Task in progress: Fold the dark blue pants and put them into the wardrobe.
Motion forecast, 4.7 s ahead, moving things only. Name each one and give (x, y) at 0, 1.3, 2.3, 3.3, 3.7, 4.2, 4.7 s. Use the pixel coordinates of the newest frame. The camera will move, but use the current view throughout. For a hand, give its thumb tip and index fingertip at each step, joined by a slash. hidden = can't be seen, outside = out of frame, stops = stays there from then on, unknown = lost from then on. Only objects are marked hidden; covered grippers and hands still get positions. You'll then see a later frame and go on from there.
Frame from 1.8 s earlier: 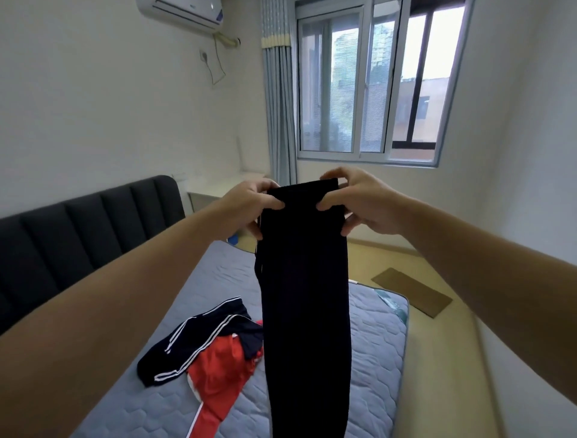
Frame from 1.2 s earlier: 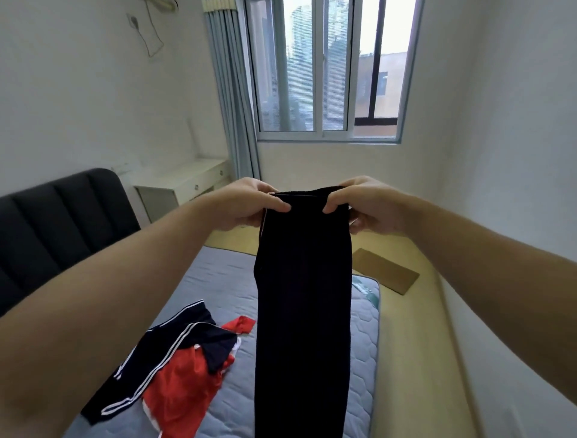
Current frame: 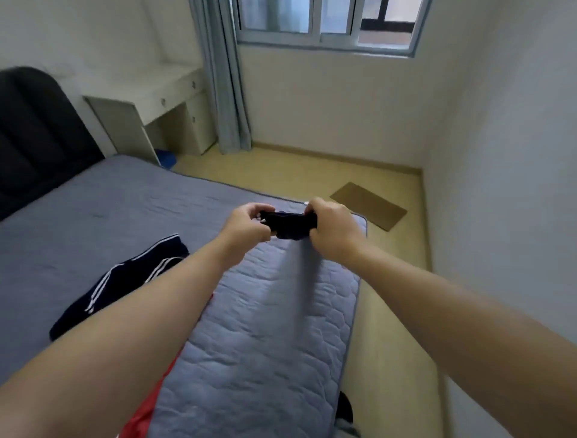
dark blue pants with white stripes: (290, 225) outside outside outside (264, 436) (291, 364) (269, 387)
left hand: (268, 240)/(273, 217) outside (227, 437)/(232, 425) (264, 380)/(268, 375) (259, 380)/(265, 374) (287, 309)/(292, 303) (255, 354)/(260, 349)
right hand: (318, 227)/(309, 219) outside outside/(254, 437) (276, 394)/(279, 388) (283, 388)/(284, 384) (304, 316)/(310, 311) (281, 373)/(278, 362)

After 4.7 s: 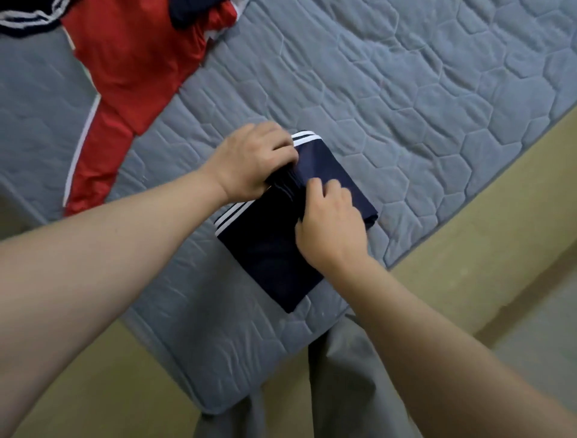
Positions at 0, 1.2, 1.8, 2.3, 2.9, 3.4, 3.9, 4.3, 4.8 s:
dark blue pants with white stripes: (279, 230) (287, 234) (201, 293) hidden hidden hidden hidden hidden hidden
left hand: (274, 164)/(287, 157) (245, 235)/(241, 239) (159, 287)/(166, 289) unknown
right hand: (310, 219)/(312, 199) (253, 278)/(237, 300) (179, 298)/(201, 302) unknown

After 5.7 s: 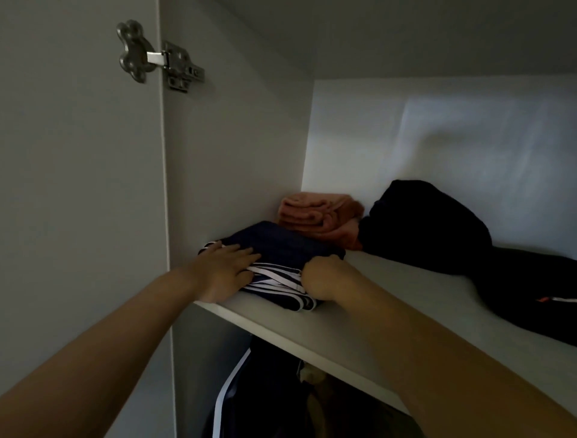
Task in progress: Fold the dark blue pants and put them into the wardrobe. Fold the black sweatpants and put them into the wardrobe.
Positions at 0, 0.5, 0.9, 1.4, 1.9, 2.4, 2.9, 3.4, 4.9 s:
dark blue pants with white stripes: (275, 257) (321, 278) (321, 278) hidden hidden hidden hidden hidden hidden
left hand: (254, 270)/(259, 250) (321, 239)/(317, 244) (569, 287)/outside unknown
right hand: (316, 277)/(317, 287) (356, 235)/(364, 260) outside unknown

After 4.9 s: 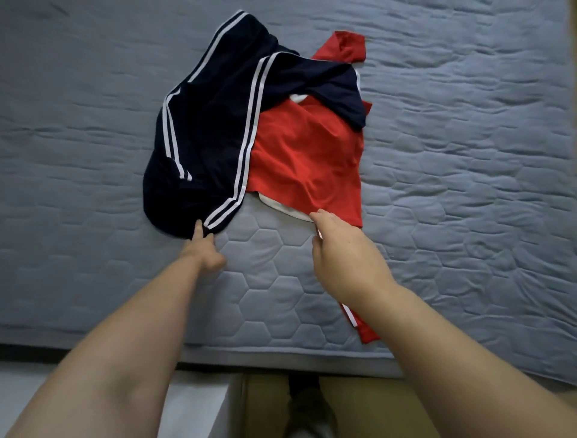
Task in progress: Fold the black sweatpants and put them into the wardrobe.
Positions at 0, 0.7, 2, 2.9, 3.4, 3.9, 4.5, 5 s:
black sweatpants with white stripes: (216, 126) (257, 118) hidden hidden hidden hidden hidden hidden
left hand: (215, 261)/(212, 240) (293, 227)/(268, 206) unknown
right hand: (322, 237)/(310, 211) (491, 387)/(455, 346) unknown

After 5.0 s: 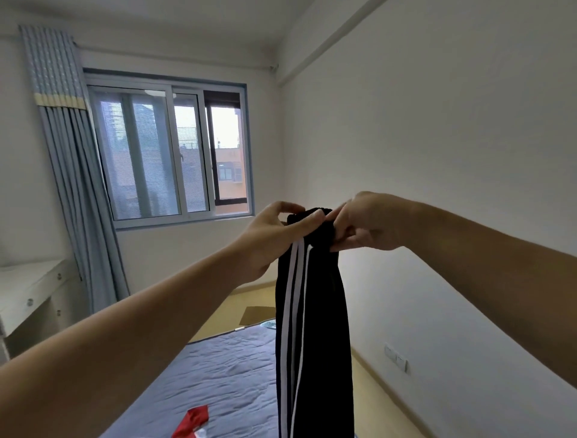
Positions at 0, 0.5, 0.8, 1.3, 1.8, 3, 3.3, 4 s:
black sweatpants with white stripes: (314, 330) (304, 335) (297, 335) (299, 338) (327, 339) (391, 292) (348, 289) (315, 231)
left hand: (325, 216)/(308, 214) (298, 246)/(298, 217) (289, 233)/(292, 219) (289, 238)/(293, 222) (306, 247)/(308, 246) (359, 221)/(361, 234) (327, 242)/(322, 240) (296, 214)/(293, 207)
right hand: (343, 239)/(320, 234) (320, 246)/(324, 241) (320, 237)/(334, 234) (325, 242)/(335, 234) (344, 240)/(343, 229) (382, 218)/(384, 222) (344, 234)/(342, 231) (313, 209)/(312, 202)

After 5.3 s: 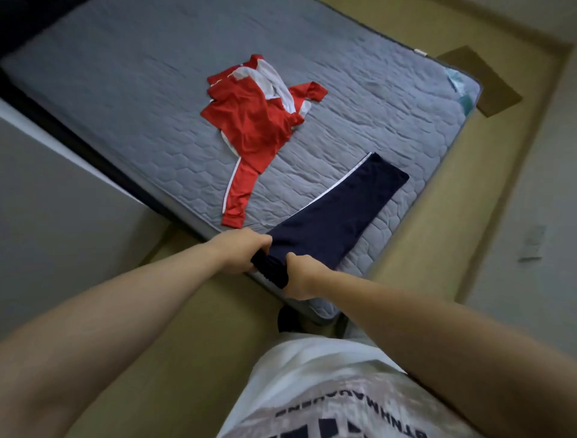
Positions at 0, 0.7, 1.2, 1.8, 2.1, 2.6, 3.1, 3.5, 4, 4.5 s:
black sweatpants with white stripes: (334, 217) (327, 225) (356, 203) (347, 216) (347, 219) (352, 211) (353, 202) (343, 214) (320, 219) (317, 226)
left hand: (254, 266)/(263, 253) (269, 249)/(280, 237) (357, 185)/(359, 181) (356, 185)/(355, 181) (355, 188)/(355, 183) (358, 181)/(360, 179) (357, 220)/(348, 194) (343, 200)/(342, 197) (282, 213)/(300, 221) (301, 228)/(288, 226)
right hand: (284, 289)/(290, 271) (300, 271)/(304, 254) (375, 200)/(373, 195) (360, 195)/(364, 196) (361, 197)/(365, 197) (369, 190)/(367, 190) (368, 179)/(369, 180) (353, 189)/(351, 182) (309, 239)/(309, 220) (307, 251)/(307, 245)

